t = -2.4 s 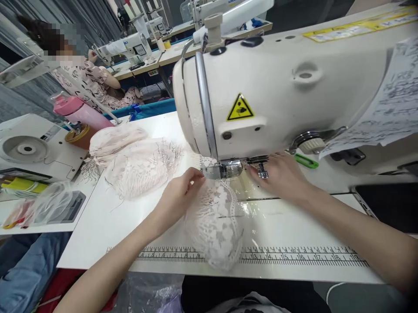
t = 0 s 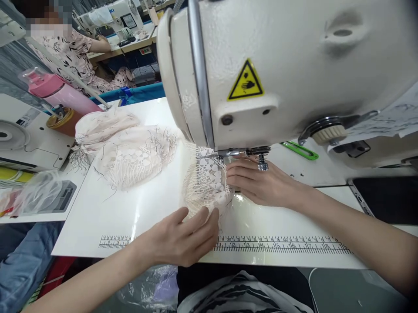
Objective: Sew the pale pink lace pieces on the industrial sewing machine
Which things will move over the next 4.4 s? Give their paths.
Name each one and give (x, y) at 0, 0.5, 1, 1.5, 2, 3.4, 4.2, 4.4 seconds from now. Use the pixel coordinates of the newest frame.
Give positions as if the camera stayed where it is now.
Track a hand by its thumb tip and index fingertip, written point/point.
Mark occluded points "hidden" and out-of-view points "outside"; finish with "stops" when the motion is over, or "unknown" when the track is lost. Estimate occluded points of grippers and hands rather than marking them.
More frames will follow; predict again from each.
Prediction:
pale pink lace piece: (206, 185) (211, 174) (210, 175) (209, 173) (207, 171) (204, 166) (203, 161) (203, 162)
left hand: (214, 238)/(214, 225) (216, 197)/(218, 193) (209, 187)/(223, 189) (208, 193)/(223, 187) (212, 186)/(226, 182) (206, 182)/(219, 166) (214, 179)/(221, 163) (209, 179)/(224, 168)
right hand: (242, 179)/(229, 182) (238, 185)/(237, 187) unknown

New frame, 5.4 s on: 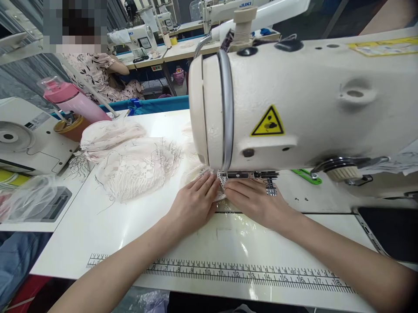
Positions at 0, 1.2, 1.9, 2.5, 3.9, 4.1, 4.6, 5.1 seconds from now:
left hand: (215, 197)/(219, 181) (221, 197)/(227, 191) (217, 193)/(219, 188) (213, 192)/(219, 186) (220, 195)/(223, 181) (221, 195)/(224, 181) (222, 192)/(225, 179) (219, 195)/(224, 182)

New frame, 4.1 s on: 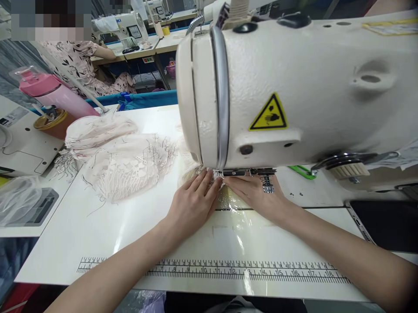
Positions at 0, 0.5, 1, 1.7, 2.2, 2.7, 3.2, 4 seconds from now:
pale pink lace piece: (127, 170) (127, 170) (127, 170) (127, 170) (127, 170) (119, 171) (126, 171) (215, 231)
left hand: (217, 192)/(220, 178) (218, 189)/(221, 176) (215, 193)/(220, 180) (217, 189)/(217, 176) (216, 188)/(217, 173) (162, 164)/(160, 158) (125, 174)/(131, 172) (233, 262)/(234, 249)

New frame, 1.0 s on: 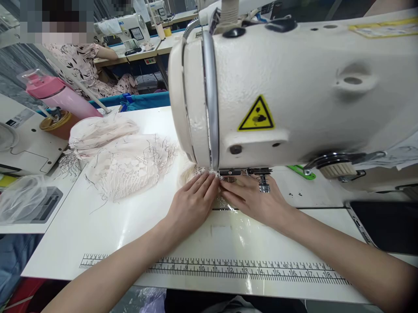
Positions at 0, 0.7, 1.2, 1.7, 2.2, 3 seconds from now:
pale pink lace piece: (129, 169) (129, 169) (129, 169) (120, 170) (126, 171) (212, 229)
left hand: (213, 192)/(219, 179) (215, 189)/(216, 176) (214, 187)/(216, 173) (161, 164)/(159, 158) (125, 173)/(131, 171) (230, 260)/(230, 248)

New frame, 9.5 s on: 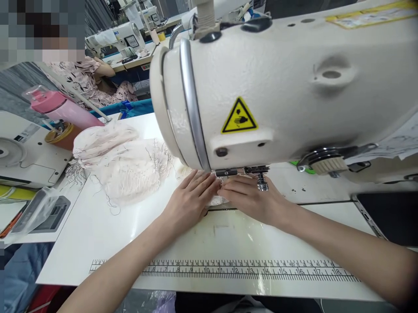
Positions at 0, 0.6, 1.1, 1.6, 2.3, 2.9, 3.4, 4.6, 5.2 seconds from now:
pale pink lace piece: (206, 186) (206, 186) (204, 183) (203, 183) (200, 179) (200, 181) (201, 180) (200, 177) (200, 181)
left hand: (208, 196)/(221, 182) (206, 196)/(219, 182) (214, 195)/(222, 180) (210, 196)/(223, 185) (204, 193)/(216, 181) (212, 195)/(215, 178) (216, 197)/(217, 180) (210, 190)/(214, 191) (205, 196)/(201, 206)
right hand: (235, 187)/(224, 195) (233, 187)/(221, 194) (234, 184)/(234, 191) unknown

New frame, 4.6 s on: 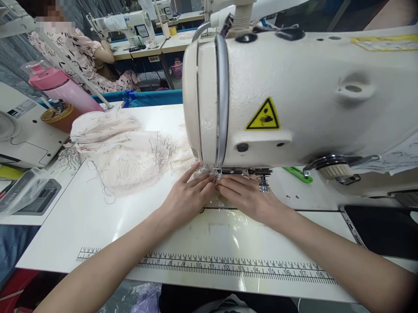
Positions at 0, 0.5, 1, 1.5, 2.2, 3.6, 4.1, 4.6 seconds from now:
pale pink lace piece: (201, 174) (201, 178) (201, 179) (200, 175) (200, 185) (200, 181) (200, 180) (197, 174)
left hand: (209, 188)/(213, 189) (205, 193)/(199, 202) (206, 196)/(200, 209) (211, 199)/(206, 206) (204, 200)/(216, 180) (211, 198)/(218, 177) (213, 198)/(218, 177) (213, 195)/(219, 190)
right hand: (230, 188)/(219, 191) (225, 198)/(219, 202) unknown

